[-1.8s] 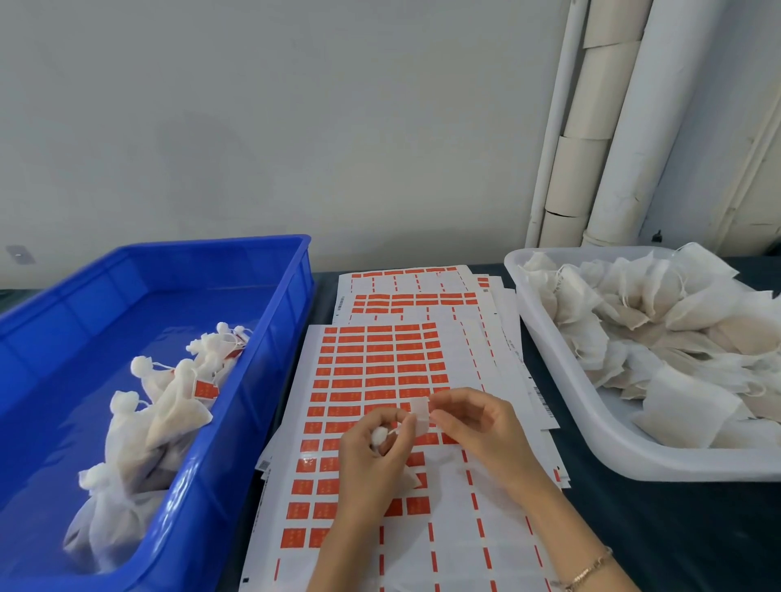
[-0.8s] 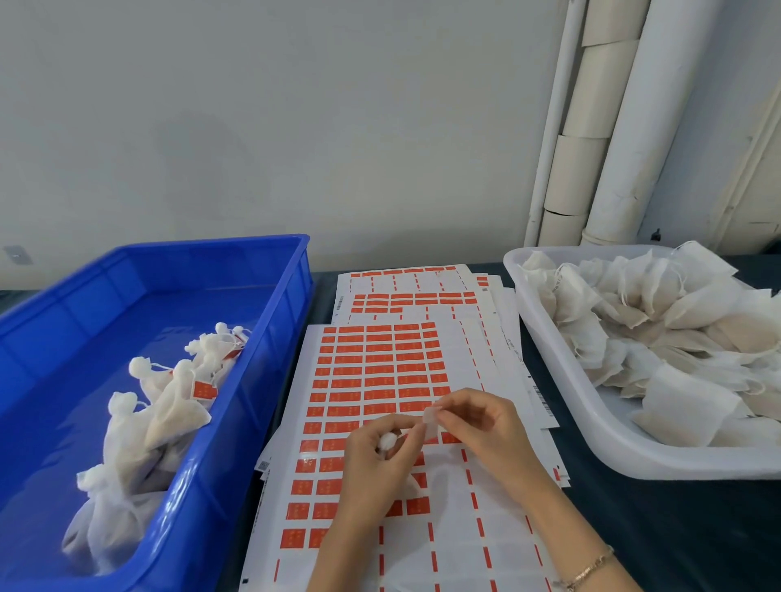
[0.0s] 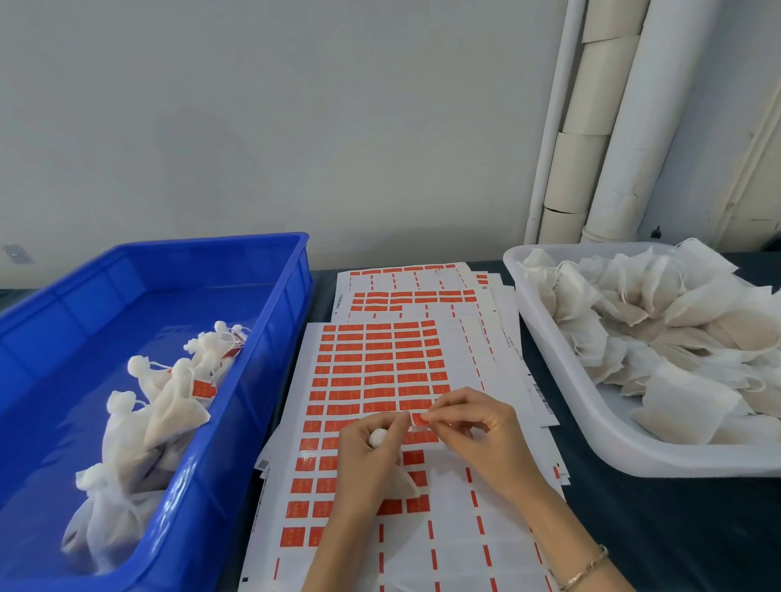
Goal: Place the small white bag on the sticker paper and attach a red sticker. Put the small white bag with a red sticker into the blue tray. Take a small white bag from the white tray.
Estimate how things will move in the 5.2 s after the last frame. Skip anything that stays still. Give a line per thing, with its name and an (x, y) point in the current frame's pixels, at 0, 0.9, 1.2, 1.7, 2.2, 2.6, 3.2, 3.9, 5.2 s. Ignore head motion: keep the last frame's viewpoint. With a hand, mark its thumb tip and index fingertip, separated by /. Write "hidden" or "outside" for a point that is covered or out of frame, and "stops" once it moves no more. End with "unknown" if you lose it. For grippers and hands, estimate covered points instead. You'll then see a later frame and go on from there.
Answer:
small white drawstring bag: (393, 469) (396, 468) (398, 468) (409, 461) (231, 352) (179, 311) (206, 333) stops
small white drawstring bag: (686, 404) (686, 404) (686, 404) (686, 404) (686, 404) (686, 404) (686, 404) (690, 405) (411, 389)
left hand: (407, 410)/(417, 423) (412, 412)/(421, 417) (423, 419)/(425, 420) (419, 422)/(429, 400) (233, 302)/(229, 292) (171, 291)/(182, 285) (300, 284)/(320, 279) (665, 383)/(681, 358) (426, 375)/(412, 375)
right hand: (426, 425)/(422, 411) (427, 410)/(431, 395) (429, 413)/(427, 410) (431, 403)/(430, 400) (260, 341)/(245, 316) (177, 294)/(199, 301) (298, 320)/(292, 315) (706, 398)/(708, 377) (439, 354)/(436, 346)

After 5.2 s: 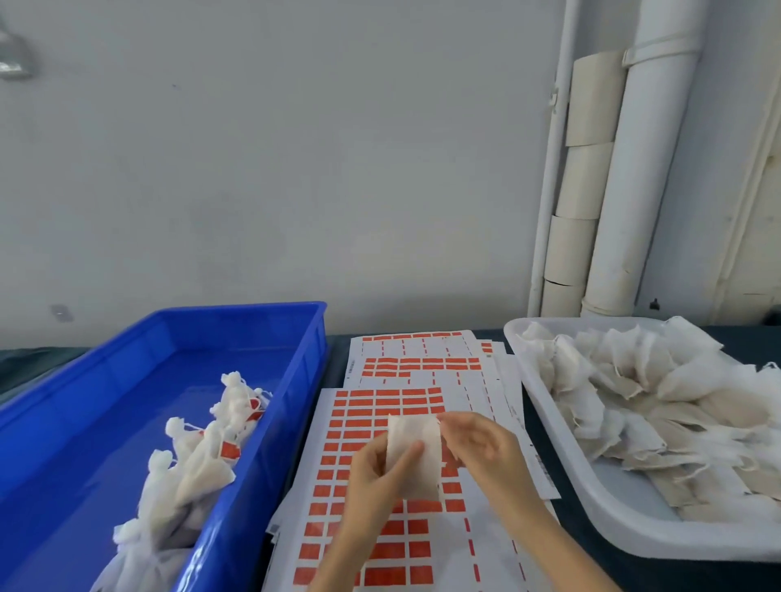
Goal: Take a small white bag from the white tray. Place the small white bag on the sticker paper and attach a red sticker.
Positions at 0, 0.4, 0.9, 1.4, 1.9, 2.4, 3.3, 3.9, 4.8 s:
small white drawstring bag: (415, 456) (413, 471) (406, 498) (405, 505) (410, 504) (412, 515) (378, 456) (416, 467) (417, 478)
left hand: (429, 443)/(417, 443) (421, 455)/(409, 455) (431, 466)/(423, 466) (429, 472)/(426, 470) (422, 467)/(423, 474) (433, 473)/(440, 492) (393, 452)/(396, 436) (434, 477)/(432, 459) (406, 464)/(414, 455)
right hand: (441, 424)/(438, 416) (446, 442)/(447, 436) (436, 471)/(427, 465) (444, 464)/(445, 463) (466, 448)/(468, 448) (480, 441)/(483, 441) (433, 486)/(434, 482) (428, 473)/(424, 467) (421, 479)/(418, 456)

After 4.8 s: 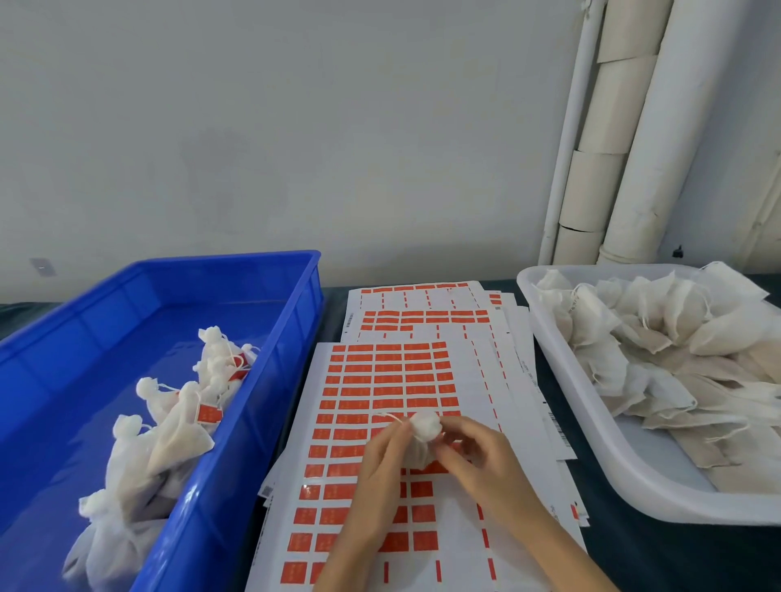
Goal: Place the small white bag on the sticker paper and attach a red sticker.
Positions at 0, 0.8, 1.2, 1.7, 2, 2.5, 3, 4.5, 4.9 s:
small white drawstring bag: (421, 441) (423, 441) (423, 438) (429, 441) (430, 445) (428, 453) (429, 452) (411, 461) (407, 451)
left hand: (409, 427)/(417, 417) (417, 420)/(429, 423) (418, 420)/(421, 423) (426, 425)/(437, 427) (429, 431)/(426, 421) (435, 432)/(440, 434) (434, 430)/(430, 434) (414, 425)/(428, 420) (443, 444)/(452, 442)
right hand: (425, 441)/(422, 417) (440, 441)/(437, 435) (444, 450)/(442, 428) (439, 447)/(438, 434) (441, 451)/(445, 430) (439, 458)/(442, 432) (436, 444)/(443, 432) (485, 430)/(502, 404) (489, 412)/(502, 395)

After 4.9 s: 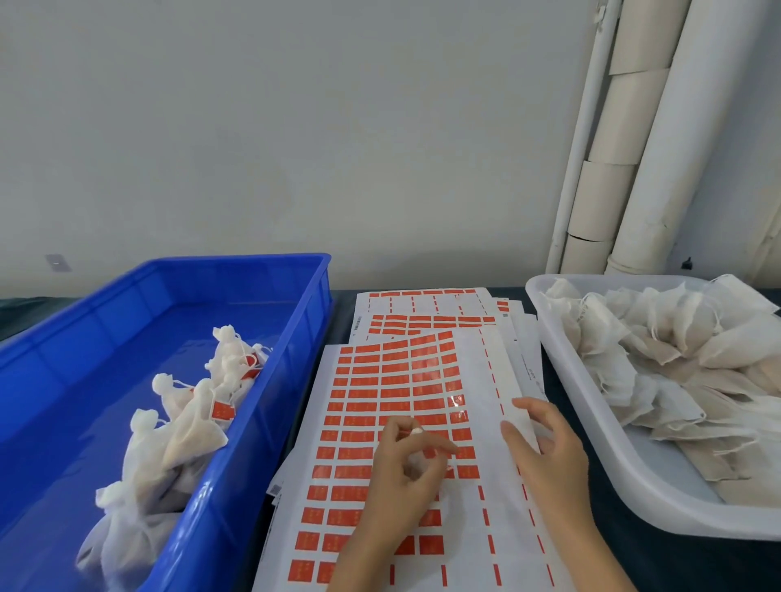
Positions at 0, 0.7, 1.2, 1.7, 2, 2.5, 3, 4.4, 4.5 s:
small white drawstring bag: (415, 454) (425, 463) (430, 469) (427, 467) (429, 468) (430, 468) (409, 462) stops
red sticker: (467, 471) (467, 471) (466, 464) (466, 466) (468, 464) (469, 463) (455, 456) (459, 432) (452, 447)
left hand: (450, 448)/(460, 446) (484, 479)/(473, 444) (476, 472)/(479, 451) (480, 478)/(478, 448) (482, 476)/(480, 452) (477, 472)/(480, 451) (460, 451)/(457, 446) (404, 418)/(410, 396) (408, 429)/(406, 396)
right hand: (497, 418)/(510, 401) (484, 472)/(496, 394) (486, 474)/(480, 435) (468, 467)/(479, 428) (470, 464)/(477, 431) (475, 466)/(476, 438) (476, 464)/(495, 427) (452, 415)/(444, 419) (449, 428)/(430, 442)

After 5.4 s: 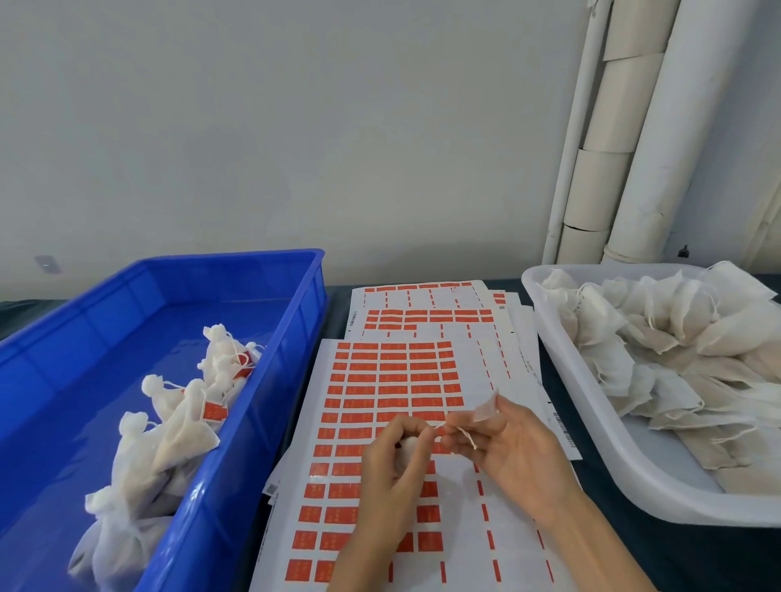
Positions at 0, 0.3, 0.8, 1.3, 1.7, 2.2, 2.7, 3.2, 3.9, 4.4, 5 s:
red sticker: (486, 409) (476, 416) (466, 426) (455, 442) (455, 443) (455, 443) (446, 436) (442, 433) (448, 432) (444, 443) (440, 445)
left hand: (437, 426)/(440, 434) (439, 435)/(439, 431) (460, 455)/(458, 450) (450, 446)/(450, 445) (448, 443)/(445, 443) (446, 443)/(448, 444) (438, 436)/(440, 438) (435, 432)/(437, 436) (438, 433)/(443, 431) (430, 431)/(440, 444) (430, 429)/(438, 444)
right hand: (488, 390)/(452, 393) (480, 399)/(444, 414) (472, 411)/(472, 410) (454, 430)/(455, 426) (455, 430)/(456, 427) (453, 433)/(451, 426) (466, 412)/(458, 391) (447, 436)/(448, 420) (454, 429)/(454, 416) (442, 452)/(443, 441) (446, 458)/(441, 441)

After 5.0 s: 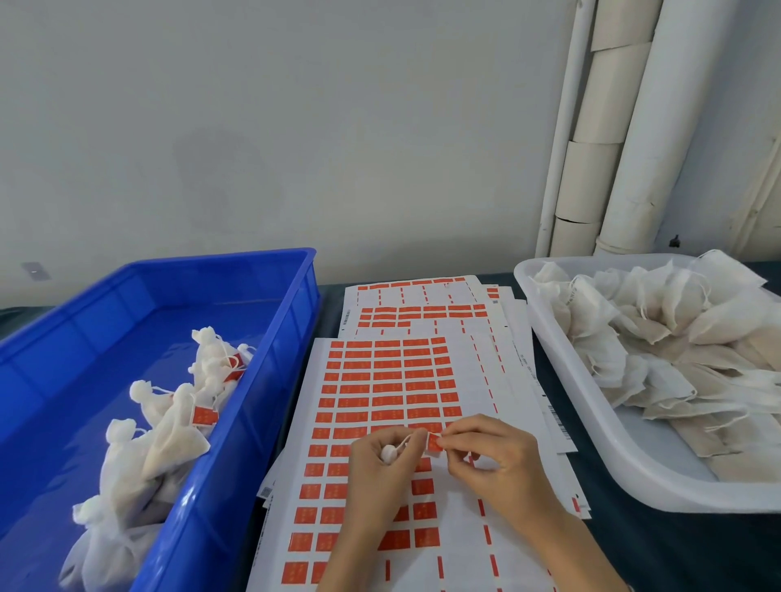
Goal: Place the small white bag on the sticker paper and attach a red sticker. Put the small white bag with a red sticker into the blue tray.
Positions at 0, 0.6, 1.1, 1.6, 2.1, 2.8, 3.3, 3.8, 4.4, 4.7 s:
small white drawstring bag: (390, 458) (393, 457) (397, 459) (406, 460) (248, 447) (174, 377) (197, 356) hidden hidden hidden
small white drawstring bag: hidden hidden hidden hidden hidden hidden hidden (774, 409) outside outside
red sticker: (434, 442) (435, 440) (441, 436) (452, 421) hidden hidden hidden hidden hidden hidden
left hand: (424, 426)/(433, 441) (426, 426)/(434, 428) (436, 435)/(438, 435) (411, 427)/(415, 415) (297, 418)/(294, 377) (182, 349)/(189, 346) (518, 353)/(533, 347) (737, 407)/(736, 395) (747, 387)/(756, 377) (775, 346)/(764, 338)
right hand: (441, 455)/(436, 438) (442, 434)/(441, 428) (442, 430)/(442, 428) (452, 419)/(454, 412) (285, 433)/(285, 433) (205, 360)/(195, 342) (508, 403)/(491, 414) outside/(772, 378) outside outside/(780, 351)

